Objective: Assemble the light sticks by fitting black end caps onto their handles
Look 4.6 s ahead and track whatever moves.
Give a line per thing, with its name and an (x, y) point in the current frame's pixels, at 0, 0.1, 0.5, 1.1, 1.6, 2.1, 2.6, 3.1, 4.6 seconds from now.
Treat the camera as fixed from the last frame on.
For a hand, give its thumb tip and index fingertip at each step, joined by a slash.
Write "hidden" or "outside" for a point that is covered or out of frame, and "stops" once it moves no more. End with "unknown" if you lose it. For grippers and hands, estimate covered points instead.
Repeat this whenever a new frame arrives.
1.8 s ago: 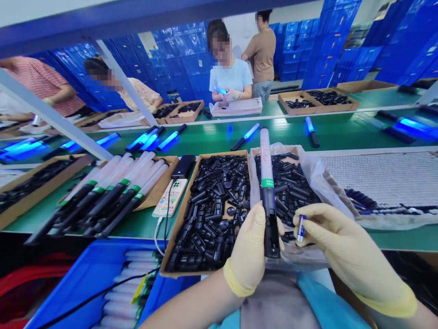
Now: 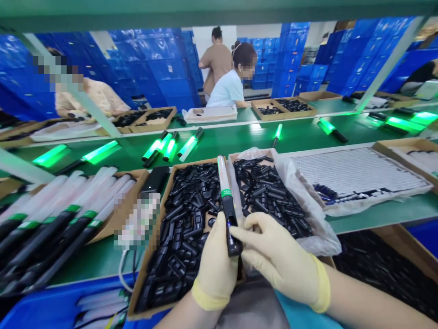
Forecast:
light stick with black handle: hidden (230, 200) (241, 200) (258, 205) (206, 196) (200, 215) (198, 221) (186, 232) (198, 221)
small blue battery: (231, 238) (232, 233) (245, 234) hidden hidden hidden hidden hidden hidden
small blue battery: hidden hidden hidden (268, 228) (206, 215) (198, 246) (198, 253) hidden (197, 265)
small blue battery: hidden hidden hidden hidden hidden hidden (296, 187) (195, 273) (202, 263)
right hand: (249, 246)/(234, 229) (278, 214)/(266, 203) (317, 196)/(322, 197) (264, 236)/(269, 241) (327, 193)/(330, 199) unknown

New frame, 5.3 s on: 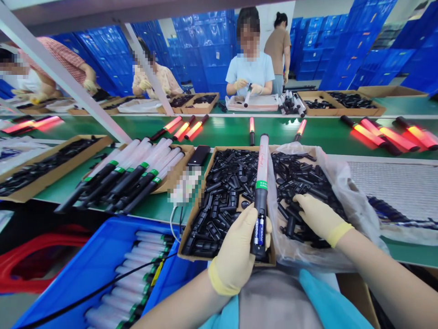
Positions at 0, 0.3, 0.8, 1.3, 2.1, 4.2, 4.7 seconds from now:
light stick with black handle: (261, 192) (262, 196) (262, 197) (255, 193) (249, 180) outside outside
light stick with black handle: hidden hidden hidden hidden hidden (241, 175) (284, 184)
small blue battery: (257, 231) (255, 236) (252, 244) hidden hidden hidden hidden
small blue battery: (261, 231) (259, 236) (256, 244) (254, 233) hidden hidden hidden
black battery cover: hidden (300, 208) (269, 231) (259, 243) (259, 229) hidden hidden
left hand: (256, 208)/(266, 217) (257, 212)/(265, 218) (257, 216)/(266, 212) (257, 230)/(261, 209) (258, 210)/(266, 201) (234, 180)/(240, 195) (279, 187)/(297, 194)
right hand: (303, 208)/(294, 203) (303, 209)/(294, 202) (272, 233)/(260, 227) (265, 236)/(262, 221) (259, 241)/(258, 237) (359, 211)/(368, 211) (368, 214)/(368, 216)

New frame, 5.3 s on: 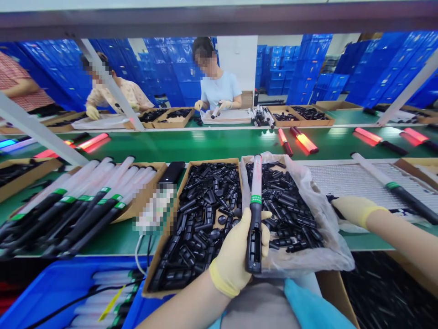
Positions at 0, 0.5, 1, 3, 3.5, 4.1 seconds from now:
left hand: (248, 208)/(270, 215) (247, 213)/(276, 217) (256, 212)/(276, 214) (129, 217)/(130, 211) unknown
right hand: (333, 215)/(337, 215) (341, 212)/(338, 217) (340, 208)/(341, 210) unknown

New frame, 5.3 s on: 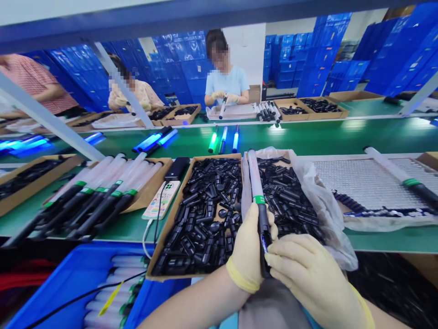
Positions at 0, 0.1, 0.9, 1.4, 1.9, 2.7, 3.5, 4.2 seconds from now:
light stick with black handle: (259, 207) (257, 205) (263, 208) (273, 214) (278, 215) (232, 190) (257, 210) (252, 210)
small blue battery: (264, 245) (261, 241) (264, 249) (274, 256) (288, 261) (228, 211) hidden hidden
small blue battery: hidden hidden hidden (337, 193) (296, 250) (232, 210) (254, 243) (254, 249)
left hand: (254, 201)/(270, 216) (253, 201)/(266, 214) (262, 204)/(272, 211) (271, 205)/(285, 215) (280, 209)/(288, 224) (230, 184)/(242, 187) (254, 203)/(265, 219) (250, 206)/(259, 221)
right hand: (276, 268)/(268, 260) (270, 281)/(260, 258) (337, 213)/(338, 210) (342, 202)/(342, 203) (310, 265)/(305, 266) (348, 208)/(346, 209) (349, 204)/(350, 210) (314, 217)/(309, 200)

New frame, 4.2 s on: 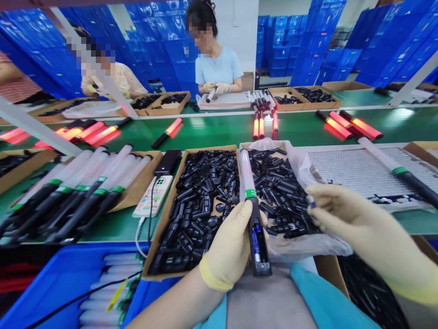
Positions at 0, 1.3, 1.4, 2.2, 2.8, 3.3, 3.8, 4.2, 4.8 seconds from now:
light stick with black handle: (253, 205) (189, 220) (191, 220) (213, 209) (209, 215) (212, 209) (222, 146) (258, 125) (325, 114)
small blue battery: (256, 245) (222, 256) (223, 255) (226, 247) hidden hidden hidden hidden hidden
small blue battery: (311, 202) (227, 243) (229, 255) (231, 247) hidden hidden hidden hidden hidden
black battery cover: hidden hidden hidden hidden (239, 256) (234, 247) hidden hidden hidden
left hand: (250, 201)/(260, 215) (223, 210)/(232, 220) (223, 210)/(236, 219) (224, 204)/(238, 221) (238, 207)/(245, 213) (229, 205)/(245, 211) (218, 201)/(215, 182) unknown
right hand: (315, 209)/(309, 193) (235, 241)/(230, 240) (236, 244)/(232, 245) (271, 210)/(270, 210) (244, 242)/(237, 251) (243, 239)/(235, 224) (245, 181)/(250, 193) (257, 133)/(260, 137) (409, 188)/(411, 194)

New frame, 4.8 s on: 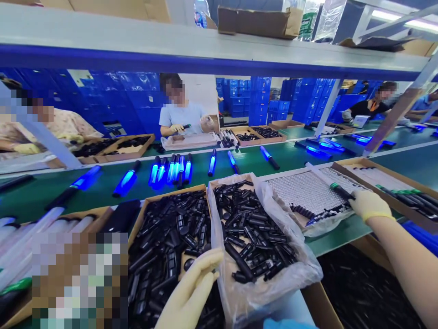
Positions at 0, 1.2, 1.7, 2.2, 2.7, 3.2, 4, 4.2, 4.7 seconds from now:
light stick with black handle: (334, 186) (173, 272) (183, 272) (185, 257) (228, 285) (190, 289) (190, 289) (193, 281) (199, 283)
black battery cover: hidden (219, 303) (219, 306) (247, 249) hidden hidden hidden hidden hidden
left hand: (213, 275)/(218, 257) (198, 260)/(216, 250) (205, 261)/(216, 256) (197, 251)/(208, 248) (208, 264)/(224, 263) (149, 270)/(168, 248) (153, 276)/(168, 257) (160, 269)/(177, 259) (160, 273)/(178, 260)
right hand: (348, 199)/(351, 203) (220, 279)/(213, 291) (214, 272)/(221, 287) (247, 239)/(251, 238) (269, 253)/(268, 252) (249, 270)/(228, 258) (256, 256)/(233, 247) (260, 253)/(236, 245) (264, 249)/(239, 244)

